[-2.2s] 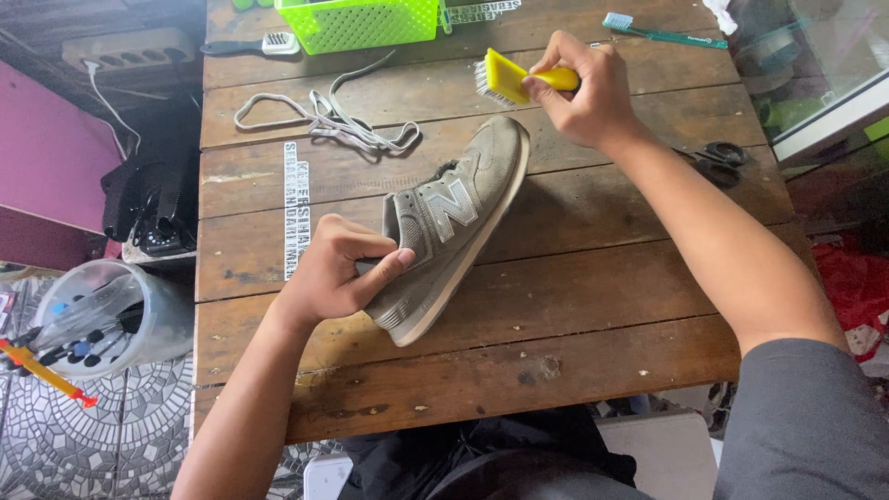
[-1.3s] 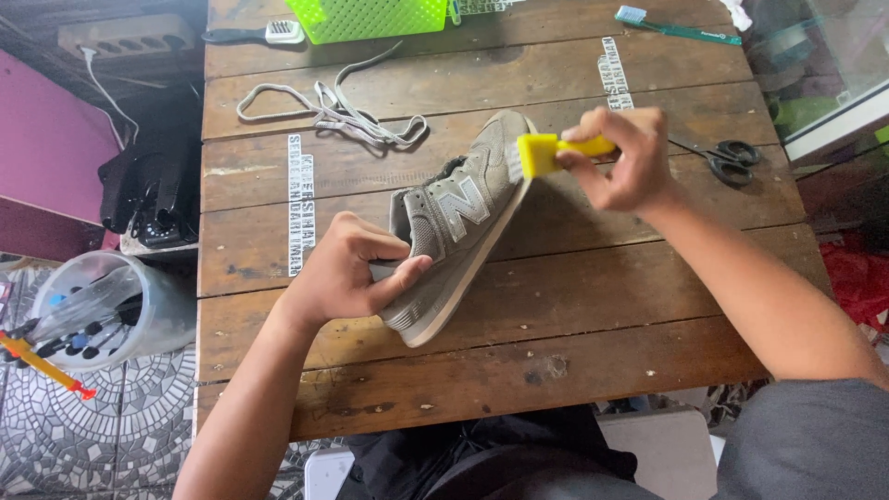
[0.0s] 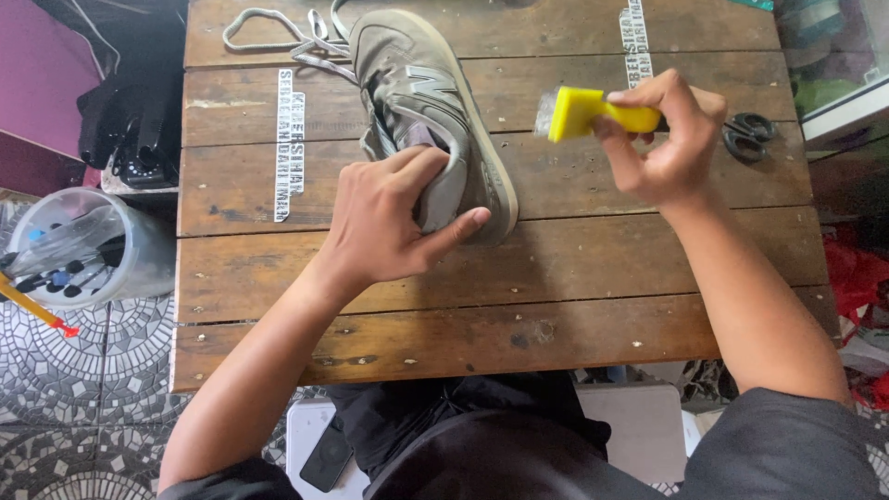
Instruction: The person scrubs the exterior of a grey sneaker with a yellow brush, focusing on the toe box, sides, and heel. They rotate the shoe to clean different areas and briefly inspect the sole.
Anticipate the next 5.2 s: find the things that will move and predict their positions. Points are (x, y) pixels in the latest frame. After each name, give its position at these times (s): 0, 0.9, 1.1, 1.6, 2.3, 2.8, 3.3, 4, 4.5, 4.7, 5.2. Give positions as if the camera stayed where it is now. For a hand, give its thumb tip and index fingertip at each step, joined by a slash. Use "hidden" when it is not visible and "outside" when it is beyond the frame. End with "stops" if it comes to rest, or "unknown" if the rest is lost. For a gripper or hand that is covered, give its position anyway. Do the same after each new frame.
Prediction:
grey sneaker: (428, 122) (398, 95) (374, 151) (373, 164) (394, 161) (446, 189) (442, 187) (453, 197) (458, 209) (452, 208) (447, 212)
yellow scrub brush: (603, 114) (545, 186) (545, 192) (522, 205) (519, 200) (588, 172) (581, 154) (513, 236) (486, 254) (492, 229) (582, 84)
grey-white shoelace: (308, 42) (308, 42) (321, 29) (310, 42) (301, 66) (304, 92) stops
left hand: (485, 211)/(437, 187) (499, 157)/(432, 152) (512, 141)/(444, 162) (478, 197)/(414, 177) (477, 127)/(398, 145) (482, 80)/(412, 122) (455, 114)/(424, 142) (469, 134)/(422, 153) (483, 150)/(440, 166) (476, 147)/(462, 171) (461, 144)/(447, 165)
right hand: (597, 117)/(619, 105) (535, 191)/(550, 173) (539, 199)/(554, 179) (518, 212)/(551, 198) (512, 204)/(560, 201) (589, 179)/(618, 169) (587, 156)/(612, 154) (520, 243)/(546, 228) (490, 262)/(516, 246) (492, 237)/(509, 221) (571, 85)/(607, 86)

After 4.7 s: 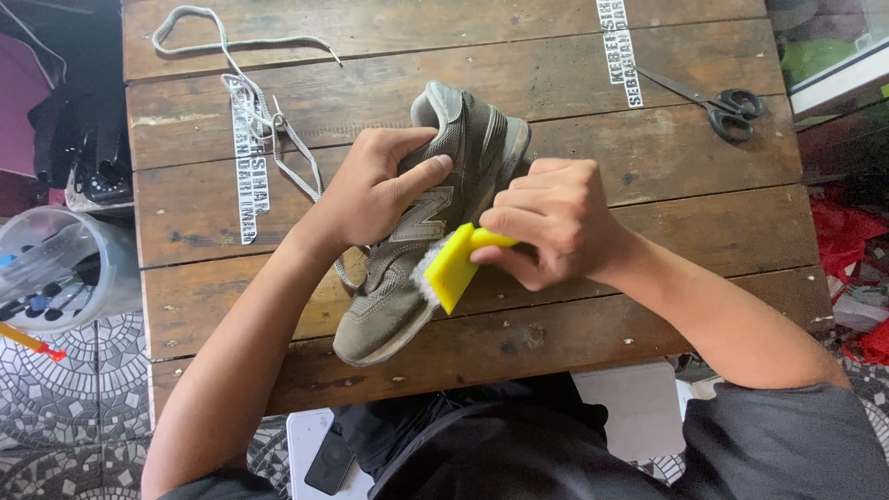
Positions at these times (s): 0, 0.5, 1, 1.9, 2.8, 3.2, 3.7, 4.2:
grey sneaker: (428, 222) (424, 225) (401, 177) (401, 193) (401, 192) (397, 197) stops
yellow scrub brush: (469, 247) (557, 76) (500, 108) (459, 149) (473, 116) (438, 178) (414, 217) (438, 221)
left hand: (447, 156)/(435, 182) (431, 152)/(420, 175) (383, 98)/(374, 129) (398, 120)/(410, 137) (401, 112)/(377, 145) (399, 117)/(378, 146) (406, 121)/(390, 147) (411, 121)/(387, 150)
right hand: (470, 258)/(488, 235) (546, 78)/(584, 76) (500, 107)/(518, 139) (443, 161)/(488, 159) (463, 130)/(501, 128) (436, 193)/(466, 177) (411, 234)/(464, 200) (416, 182)/(480, 193)

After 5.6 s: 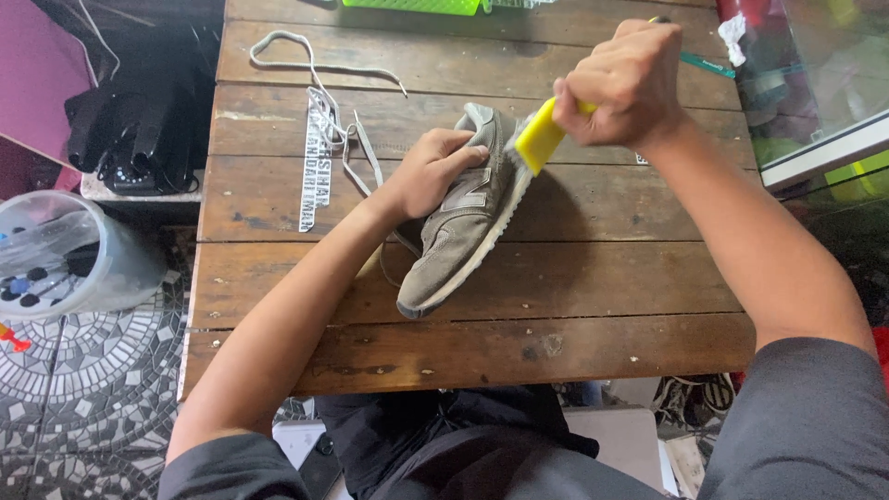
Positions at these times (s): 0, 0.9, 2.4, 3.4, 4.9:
grey sneaker: (464, 208) (471, 213) (485, 222) (463, 209) (409, 125)
yellow scrub brush: (550, 122) (531, 150) (646, 136) (648, 124) hidden
left hand: (488, 146)/(471, 173) (490, 149)/(457, 171) (510, 167)/(454, 169) (509, 194)/(467, 195) (409, 53)/(361, 98)
right hand: (559, 80)/(597, 106) (536, 114)/(570, 136) (667, 115)/(675, 149) (666, 114)/(673, 134) unknown

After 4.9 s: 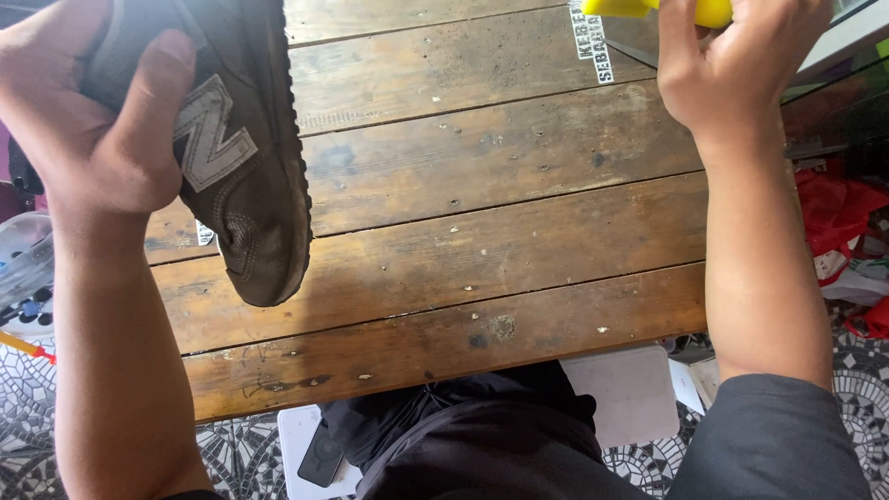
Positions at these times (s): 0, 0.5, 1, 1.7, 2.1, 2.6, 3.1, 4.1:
grey sneaker: (222, 125) (247, 162) (235, 172) (254, 167) (375, 217) (378, 208) (374, 204) (378, 212)
yellow scrub brush: hidden outside outside outside (599, 36) (389, 309) (350, 297) (449, 64)
left hand: (177, 26)/(130, 108) (232, 92)/(132, 147) (222, 110)/(125, 166) (251, 117)/(171, 168) (379, 150)/(310, 189) (378, 134)/(363, 168) (380, 137)/(374, 164) (376, 131)/(346, 164)

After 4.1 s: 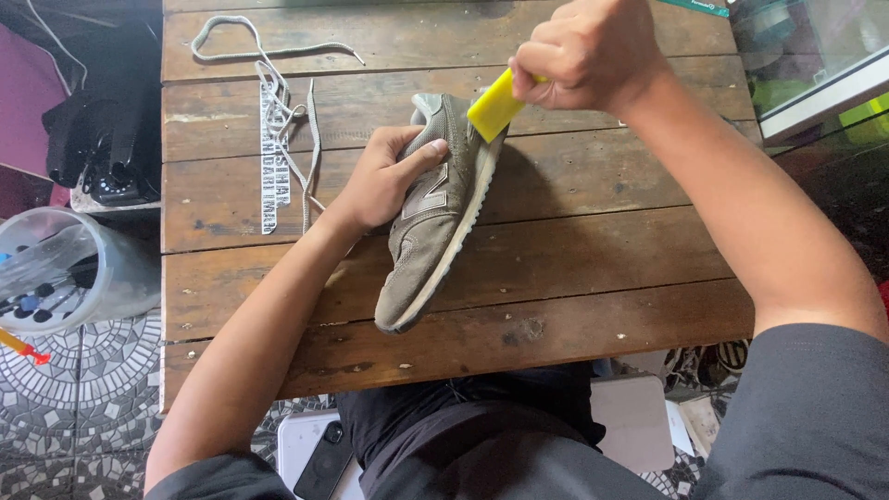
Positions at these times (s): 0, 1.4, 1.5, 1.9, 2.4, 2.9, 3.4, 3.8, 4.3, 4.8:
grey sneaker: (438, 211) (442, 239) (441, 240) (442, 236) (445, 238) (443, 240) (440, 239) (448, 237) (387, 191) (360, 190)
yellow scrub brush: (506, 94) (503, 179) (511, 154) (530, 140) (535, 153) (539, 162) (536, 161) (586, 110) (576, 21) (570, 98)
left hand: (446, 142)/(415, 167) (479, 183)/(445, 201) (478, 182)/(440, 198) (479, 181)/(440, 201) (480, 178)/(439, 197) (480, 181)/(446, 204) (480, 182)/(444, 202) (479, 180)/(438, 196) (436, 168)/(389, 180) (400, 159)/(349, 172)
right hand: (516, 56)/(553, 70) (510, 179)/(556, 186) (522, 153)/(568, 160) (545, 127)/(578, 156) (563, 126)/(595, 158) (566, 129)/(590, 147) (560, 134)/(582, 160) (605, 83)/(637, 110) (601, 35)/(585, 26) (690, 144)/(709, 114)

